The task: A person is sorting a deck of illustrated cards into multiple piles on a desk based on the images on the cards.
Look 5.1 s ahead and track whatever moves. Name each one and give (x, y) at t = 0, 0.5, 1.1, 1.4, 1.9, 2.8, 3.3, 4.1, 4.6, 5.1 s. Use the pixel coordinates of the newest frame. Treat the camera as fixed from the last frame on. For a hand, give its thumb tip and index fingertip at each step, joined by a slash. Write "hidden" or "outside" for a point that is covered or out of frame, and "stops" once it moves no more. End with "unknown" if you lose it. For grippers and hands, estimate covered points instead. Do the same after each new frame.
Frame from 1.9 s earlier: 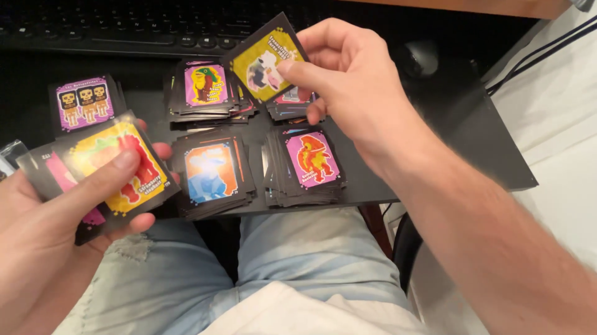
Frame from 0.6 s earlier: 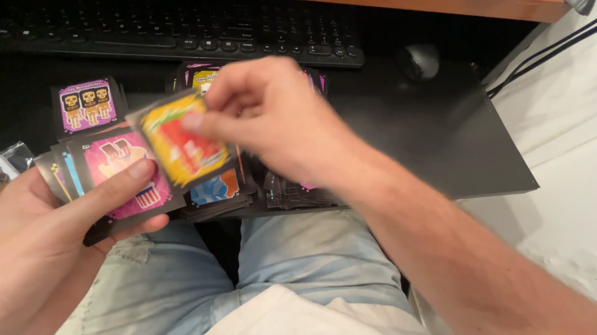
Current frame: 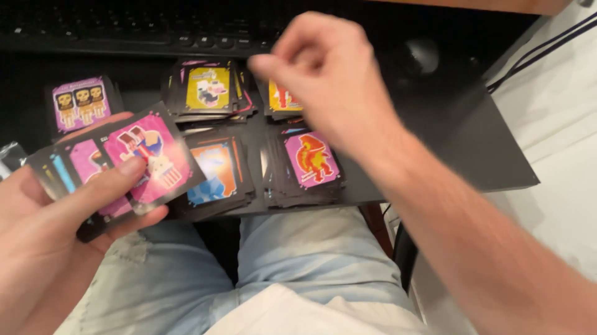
deck of illustrated cards: (114, 172) (110, 176) (109, 173) (99, 175) (109, 168) (78, 162) (87, 167) (99, 173) stops
pink card with striped-hat figure: (149, 158) (289, 52) (291, 85) stops
pink card with green and yellow figure: (93, 172) (129, 169) (139, 160) (150, 130) (209, 72) (210, 87) (210, 87) (210, 87) hidden hidden
lime card with black pot creature: hidden hidden (87, 168) (106, 169) (133, 159) (221, 131) (213, 177) stops
green pencil character card: hidden hidden hidden hidden (90, 180) (97, 155) (124, 158) (204, 71) (210, 84) (210, 83)
light blue card with green creature: hidden hidden hidden hidden hidden (43, 184) (57, 176) (119, 166) (116, 169) (130, 165)
left hand: (137, 157)/(140, 119) (146, 164)/(152, 143) (134, 156)/(131, 120) (134, 155)/(128, 124) (115, 161)/(131, 136) (90, 143)/(102, 112) (117, 150)/(102, 108) (128, 156)/(129, 122) (114, 150)/(124, 140) (124, 155)/(121, 116)
right hand: (254, 69)/(281, 77) (292, 64)/(299, 62) (222, 59)/(249, 75) (163, 154)/(204, 142) (210, 49)/(201, 37) (219, 120)/(219, 104) (186, 143)/(199, 140) (205, 70)/(234, 87) (217, 86)/(246, 93) (149, 94)/(189, 114)

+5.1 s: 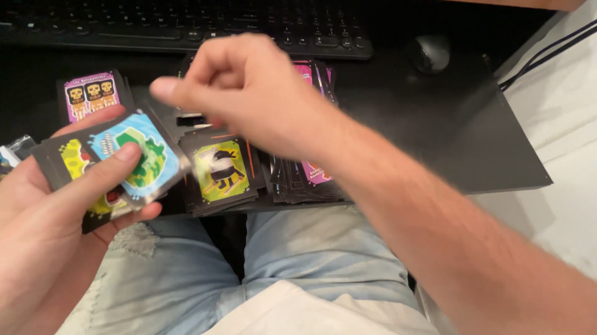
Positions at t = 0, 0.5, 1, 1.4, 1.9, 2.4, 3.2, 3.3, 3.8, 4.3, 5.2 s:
deck of illustrated cards: (107, 169) (126, 174) (138, 181) (130, 176) (130, 169) (113, 173) (103, 158) (108, 169) stops
light blue card with green creature: (138, 158) (295, 127) (306, 144) (315, 160) stops
lime card with dark red figure: (79, 167) (144, 169) (164, 174) (275, 75) hidden hidden hidden hidden (301, 87) stops
green card with pink animal: hidden hidden hidden (152, 163) (163, 156) (206, 78) hidden hidden hidden hidden hidden
purple card with yellow creature: hidden hidden hidden hidden (114, 167) (131, 164) (200, 53) (207, 80) (212, 77) (220, 71) (220, 71)
orange watermelon creature card: hidden hidden hidden hidden hidden hidden (131, 145) (132, 157) (141, 159) (177, 144) (167, 119)
purple card with orange animal: hidden hidden hidden (87, 173) (79, 171) (68, 170) (68, 159) (71, 169) (82, 173) (122, 172) (128, 160)
left hand: (131, 148)/(128, 110) (151, 157)/(164, 130) (174, 165)/(179, 135) (166, 159)/(167, 143) (157, 154)/(158, 132) (144, 153)/(160, 137) (138, 148)/(140, 135) (139, 151)/(143, 137) (147, 153)/(155, 133) (136, 145)/(172, 134) (141, 143)/(144, 125)
right hand: (157, 87)/(197, 108) (291, 112)/(294, 99) (195, 135)/(224, 142) (281, 65)/(289, 53) (226, 83)/(240, 77) (200, 68)/(203, 33) (211, 56)/(218, 39) (218, 66)/(214, 33) (147, 123)/(177, 125) (185, 114)/(216, 136) (164, 158)/(195, 137)

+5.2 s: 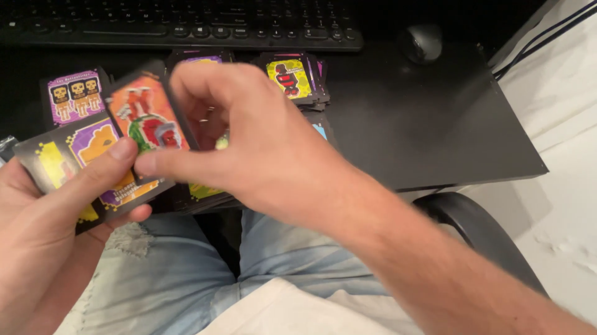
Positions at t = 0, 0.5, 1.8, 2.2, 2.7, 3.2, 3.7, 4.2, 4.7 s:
deck of illustrated cards: (95, 170) (97, 166) (130, 175) (135, 183) (118, 177) (117, 176) (120, 173) (98, 168) (91, 163)
orange watermelon creature card: (147, 116) (200, 43) (194, 79) (194, 79) (194, 79) (194, 79) (194, 79) hidden hidden
purple card with orange animal: (110, 160) (116, 160) (303, 148) (303, 148) (303, 148) (303, 148) hidden hidden hidden
yellow card with dark spider creature: (58, 167) (60, 175) (166, 166) (286, 74) (283, 79) (279, 84) (279, 84) hidden hidden
blue card with orange tiger: hidden hidden (98, 175) (148, 175) (164, 124) (304, 122) (299, 148) stops
green card with smiling pink character: hidden hidden hidden hidden (126, 173) (136, 170) (142, 169) (194, 57) (193, 94)
light blue card with orange creature: hidden hidden hidden hidden hidden hidden hidden (116, 160) (116, 146)
left hand: (126, 143)/(129, 125) (128, 150)/(141, 136) (162, 172)/(149, 121) (165, 159)/(162, 120) (139, 153)/(153, 129) (146, 158)/(157, 137) (153, 162)/(150, 122) (122, 150)/(141, 141) (101, 145)/(114, 127)
right hand: (145, 157)/(176, 134) (193, 39)/(247, 56) (244, 123)/(260, 112) (284, 60)/(299, 49) (192, 137)/(218, 133) (293, 89)/(273, 90) (289, 127)/(295, 104) (193, 69)/(222, 87) (157, 70)/(197, 92)

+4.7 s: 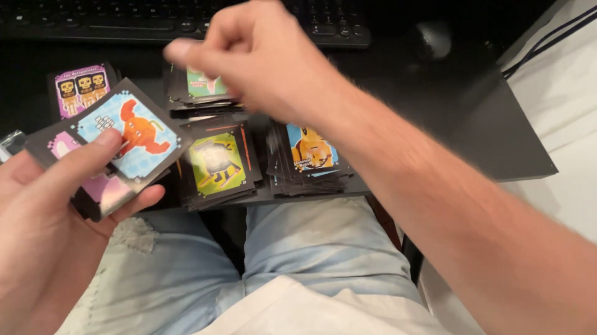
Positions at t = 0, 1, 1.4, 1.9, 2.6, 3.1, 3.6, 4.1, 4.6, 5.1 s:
deck of illustrated cards: (104, 151) (107, 150) (154, 171) (155, 173) (145, 170) (122, 165) (138, 163) (131, 165) (126, 157) (96, 150)
light blue card with orange creature: (131, 133) (201, 72) (201, 72) (201, 72) (201, 72) (201, 72) (201, 72) (201, 72) (201, 72) hidden
pink cat card: (84, 167) (137, 138) (270, 104) (288, 122) (309, 144) (309, 144) hidden hidden hidden hidden
purple card with teal creature: hidden (79, 160) (169, 164) (189, 167) (300, 68) stops
yellow card with orange claw creature: hidden hidden hidden (129, 173) (170, 158) (268, 46) (309, 134) (308, 136) stops
green card with black animal: hidden hidden hidden hidden (122, 166) (144, 156) (160, 156) (182, 119) (269, 43) (207, 84)
pink banana creature card: hidden hidden hidden hidden hidden hidden hidden (139, 159) (139, 148) (125, 124)
purple card with blue creature: hidden hidden hidden hidden hidden hidden hidden hidden (92, 169) (74, 167)
left hand: (115, 133)/(127, 115) (141, 136)/(145, 120) (174, 153)/(208, 161) (193, 167)/(203, 162) (170, 152)/(183, 156) (153, 151)/(165, 136) (144, 151)/(134, 180) (150, 147)/(174, 133) (125, 145)/(148, 131) (106, 133)/(119, 117)
right hand: (172, 56)/(211, 81) (172, 41)/(198, 39) (238, 89)/(268, 88) (208, 131)/(247, 143) (264, 58)/(304, 74) (267, 67)/(288, 60) (297, 100)/(303, 91) (201, 145)/(231, 133) (273, 35)/(279, 18) (183, 42)/(212, 53)

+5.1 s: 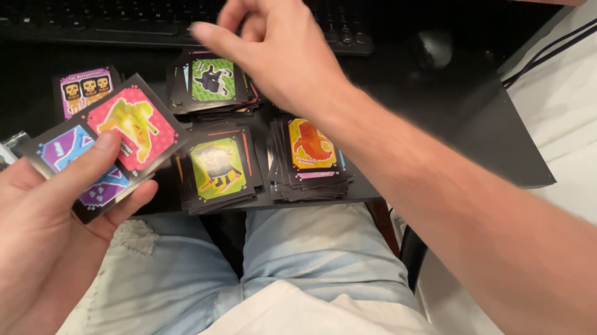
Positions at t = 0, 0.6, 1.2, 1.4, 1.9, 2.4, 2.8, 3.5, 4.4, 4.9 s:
deck of illustrated cards: (103, 151) (87, 156) (99, 152) (120, 153) (126, 163) (144, 158) (146, 155) (152, 167) (127, 154) (120, 148)
pink banana creature card: (132, 126) (199, 56) (207, 65) (211, 70) (211, 70) (211, 70) (211, 70) (211, 70) hidden hidden
purple card with blue creature: (82, 167) (108, 150) (133, 140) (240, 103) (282, 128) (316, 148) stops
green panda card: hidden hidden (75, 149) (139, 146) (182, 141) (296, 64) (297, 67) (300, 77) stops
light blue strawberry pair card: hidden hidden hidden (86, 160) (121, 165) (153, 151) (172, 141) (296, 50) (208, 65) (207, 72)
pink card with red penguin: hidden hidden hidden hidden hidden hidden (130, 166) (167, 162) (147, 142) (148, 134)
left hand: (113, 134)/(126, 118) (111, 133)/(120, 114) (132, 138)/(126, 114) (135, 141)/(147, 134) (155, 151)/(163, 149) (139, 145)/(156, 150) (147, 142)/(171, 145) (152, 154)/(172, 143) (107, 149)/(132, 117) (109, 129)/(136, 128)
right hand: (192, 46)/(220, 57) (195, 37)/(202, 30) (111, 69)/(164, 89) (227, 79)/(249, 88) (187, 159)/(225, 141) (296, 59)/(298, 34) (217, 95)/(243, 103) (304, 39)/(306, 20) (209, 49)/(223, 23) (202, 100)/(220, 97)

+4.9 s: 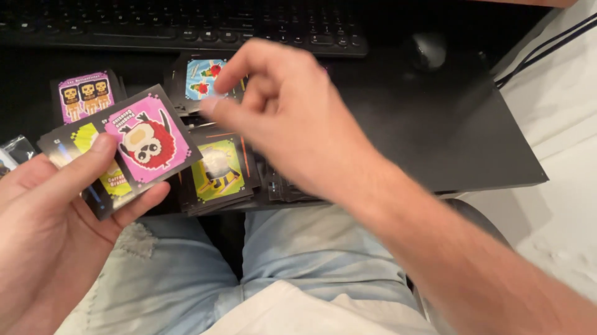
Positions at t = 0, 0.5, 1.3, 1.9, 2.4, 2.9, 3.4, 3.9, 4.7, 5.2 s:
deck of illustrated cards: (119, 154) (102, 159) (106, 165) (89, 157) (97, 164) (133, 168) (165, 181) (154, 178) (155, 182) (155, 190)
pink card with red penguin: (147, 140) (250, 80) (214, 161) stops
lime card with pink-haired character: (101, 163) (126, 150) (192, 90) (199, 86) (204, 82) stops
blue card with top-hat figure: hidden (66, 165) (115, 162) (134, 131) (300, 48) (299, 76) (303, 72) stops
green lobster card: hidden hidden hidden (78, 163) (109, 157) (145, 166) (189, 177) (294, 123) (309, 156) (304, 158)
pink card with blue and white figures: hidden hidden hidden hidden hidden hidden (134, 184) (173, 172) (180, 175) (276, 59)
left hand: (109, 135)/(135, 133) (125, 140)/(135, 128) (123, 145)/(146, 129) (116, 143)/(119, 124) (129, 145)/(136, 121) (162, 162)/(188, 142) (202, 182)/(208, 171) (171, 166)/(190, 159) (177, 171)/(190, 156) (170, 185)/(204, 172)
right hand: (200, 106)/(217, 102) (249, 82)/(253, 64) (196, 76)/(214, 89) (139, 88)/(191, 98) (305, 32)/(304, 21) (295, 56)/(320, 42) (190, 156)/(229, 162) (295, 105)/(293, 85) (308, 143)/(307, 129) (274, 55)/(300, 79)

